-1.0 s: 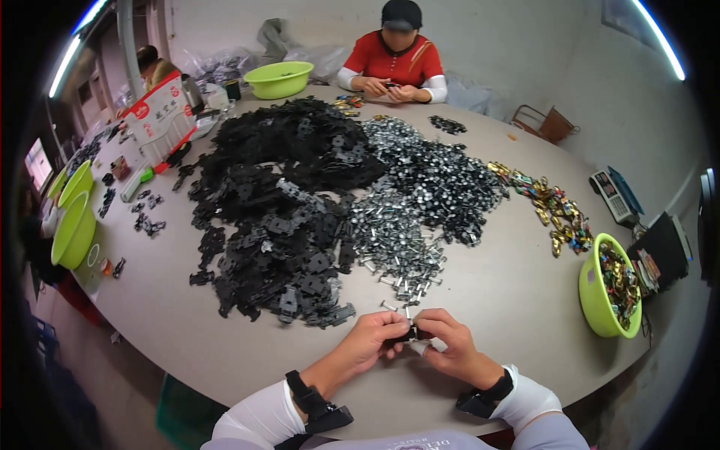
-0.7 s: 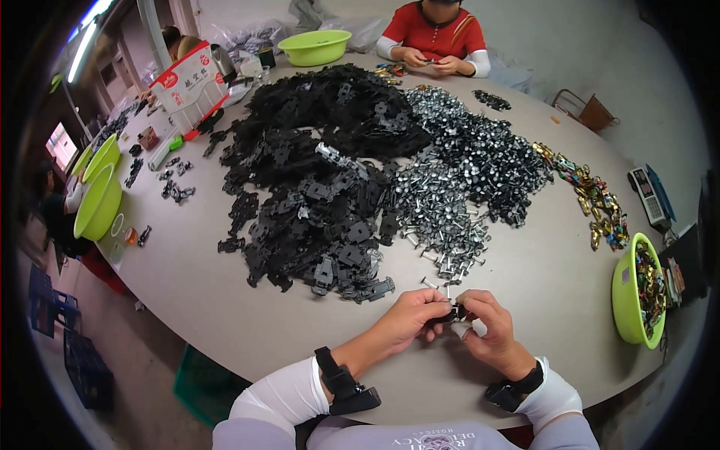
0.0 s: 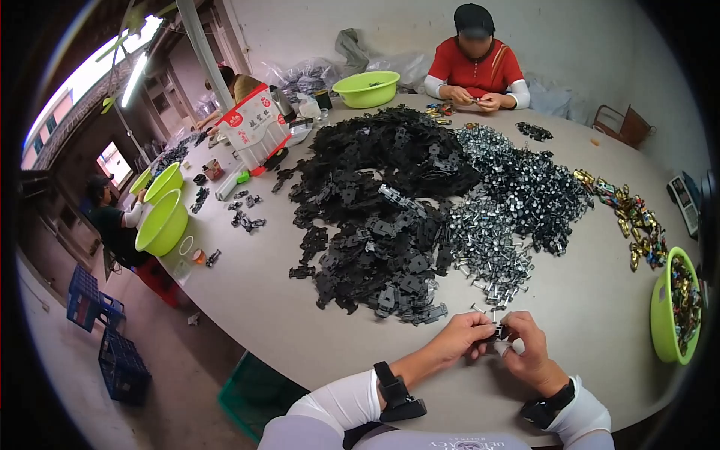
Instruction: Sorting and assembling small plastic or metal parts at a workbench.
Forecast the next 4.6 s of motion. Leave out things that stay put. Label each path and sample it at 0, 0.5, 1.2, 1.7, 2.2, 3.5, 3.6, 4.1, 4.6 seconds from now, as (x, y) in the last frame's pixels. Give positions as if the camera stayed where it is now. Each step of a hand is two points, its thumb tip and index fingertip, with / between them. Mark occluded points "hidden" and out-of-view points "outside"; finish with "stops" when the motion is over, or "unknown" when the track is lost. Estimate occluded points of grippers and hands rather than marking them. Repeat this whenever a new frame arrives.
black plastic toy car chassis: (495, 333) (490, 334) (483, 332) (480, 324) (483, 330) (482, 341) (485, 346) (491, 337) (311, 278)
small axle with black wheels: hidden hidden hidden hidden (544, 263) (484, 337) (487, 338) (499, 342) hidden
left hand: (493, 327)/(492, 330) (490, 322)/(490, 330) (483, 318)/(485, 325) (479, 324)/(481, 320) (482, 331)/(484, 324) (483, 330)/(484, 337) (485, 331)/(490, 337) (496, 339)/(482, 333) (317, 285)/(315, 274)
right hand: (504, 346)/(506, 323) (508, 345)/(503, 323) (506, 343)/(496, 323) (568, 249)/(568, 233) (550, 266)/(544, 255) (493, 351)/(495, 347) (496, 351)/(494, 345) (501, 355)/(493, 335) (544, 315)/(540, 304)

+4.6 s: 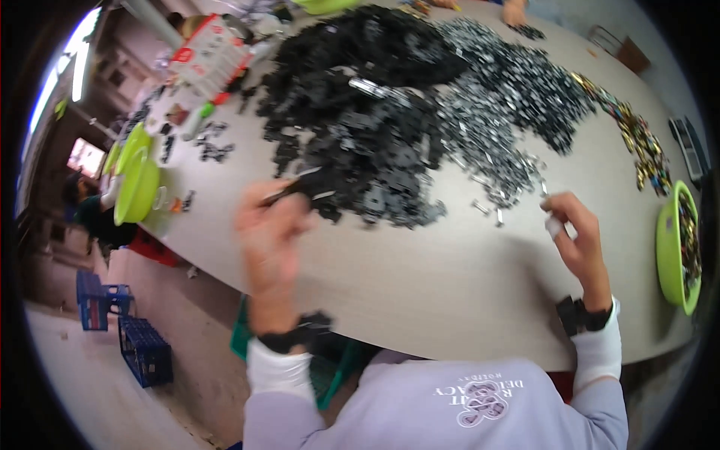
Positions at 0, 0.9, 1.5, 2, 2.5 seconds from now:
black plastic toy car chassis: (428, 213) (427, 217) (431, 215) (441, 243) (499, 239)
small axle with silver wheels: (480, 208) (502, 232) (515, 247) stops
left hand: (290, 201)/(285, 187) (423, 236)/(426, 230) (430, 211)/(435, 200) (435, 252)/(444, 234) (490, 219)/(483, 229)
right hand: (555, 222)/(551, 209) (482, 239)/(480, 238) (520, 260)/(516, 248) (519, 265)/(515, 259) (516, 268)/(515, 246)

